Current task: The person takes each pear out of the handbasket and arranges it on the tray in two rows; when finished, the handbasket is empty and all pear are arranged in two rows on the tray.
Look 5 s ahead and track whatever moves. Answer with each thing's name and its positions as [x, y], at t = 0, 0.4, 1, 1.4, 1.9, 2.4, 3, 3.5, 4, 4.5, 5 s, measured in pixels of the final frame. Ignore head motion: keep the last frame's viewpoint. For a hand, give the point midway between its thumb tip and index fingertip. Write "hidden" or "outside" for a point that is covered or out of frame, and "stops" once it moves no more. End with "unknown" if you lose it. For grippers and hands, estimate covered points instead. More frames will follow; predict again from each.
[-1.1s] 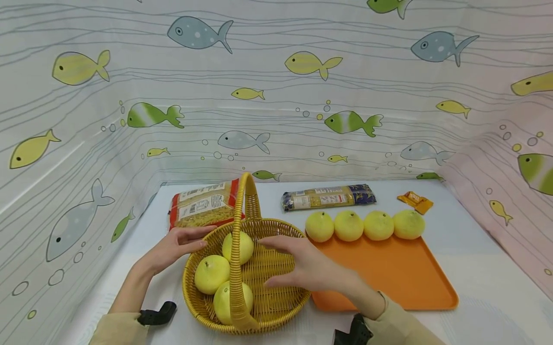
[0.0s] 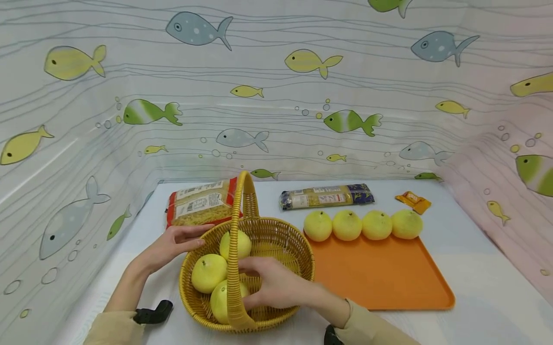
yellow pear: [229, 301] [229, 302] [230, 302] [231, 302] [233, 303] [235, 304] [235, 303] [238, 297] [246, 284] [251, 280] [258, 272]
right hand: [226, 290] [228, 300] [230, 301] [230, 299] [229, 302] [228, 303] [230, 306] [230, 296] [236, 287] [242, 281] [250, 273]

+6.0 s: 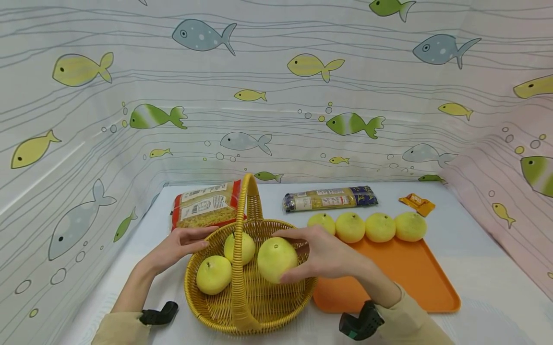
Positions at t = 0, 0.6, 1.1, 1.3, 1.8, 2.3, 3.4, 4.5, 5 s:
yellow pear: [277, 261] [290, 249] [301, 238] [306, 235] [315, 228] [322, 225] [335, 230] [336, 244] [333, 257]
right hand: [269, 259] [282, 246] [296, 236] [301, 232] [310, 228] [318, 224] [331, 227] [333, 242] [327, 254]

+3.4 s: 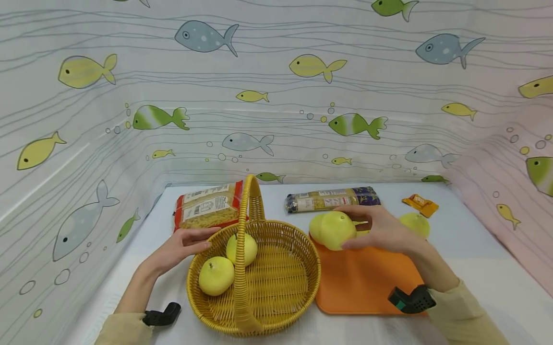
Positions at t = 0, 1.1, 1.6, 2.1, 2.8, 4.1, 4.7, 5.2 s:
yellow pear: [337, 231] [339, 244] [335, 257] [334, 264] [336, 265] [332, 257] [332, 257] hidden
right hand: [333, 228] [335, 243] [330, 255] [329, 262] [334, 262] [331, 254] [331, 255] unknown

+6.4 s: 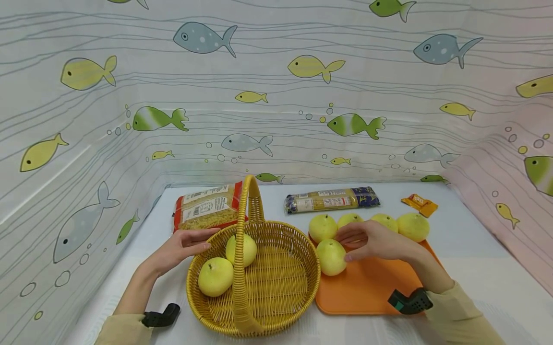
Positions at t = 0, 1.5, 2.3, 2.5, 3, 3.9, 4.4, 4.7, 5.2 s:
right hand: [336, 248] [313, 234] [259, 228] [248, 227] [237, 228] [234, 239] [236, 245] [236, 246] [236, 256]

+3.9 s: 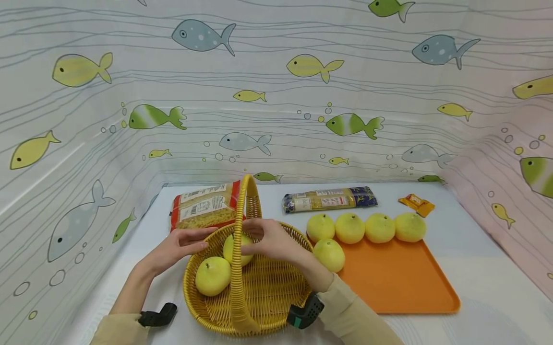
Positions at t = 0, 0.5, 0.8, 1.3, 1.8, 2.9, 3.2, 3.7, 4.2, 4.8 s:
yellow pear with a dark stem: [239, 249] [239, 250] [239, 250] [244, 256] [244, 256] [254, 251] [261, 247] [273, 237] [278, 233] [300, 233]
right hand: [232, 238] [233, 244] [234, 246] [234, 255] [234, 258] [244, 249] [251, 244] [265, 234] [271, 227] [294, 229]

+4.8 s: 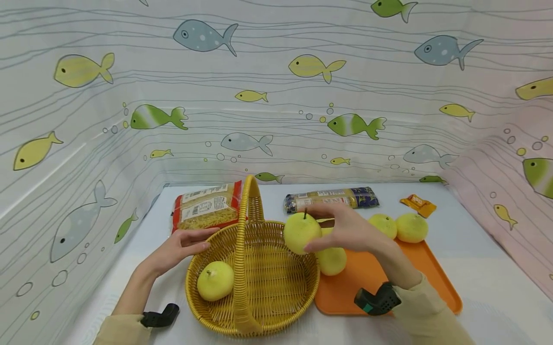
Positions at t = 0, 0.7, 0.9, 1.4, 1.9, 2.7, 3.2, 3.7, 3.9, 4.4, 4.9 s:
yellow pear with a dark stem: [302, 234] [333, 236] [343, 237] [356, 238] [365, 239] [364, 257] [364, 261] [364, 259] stops
right hand: [297, 229] [329, 234] [338, 234] [352, 236] [360, 236] [358, 253] [359, 259] [361, 256] [362, 254] [360, 253] [366, 231]

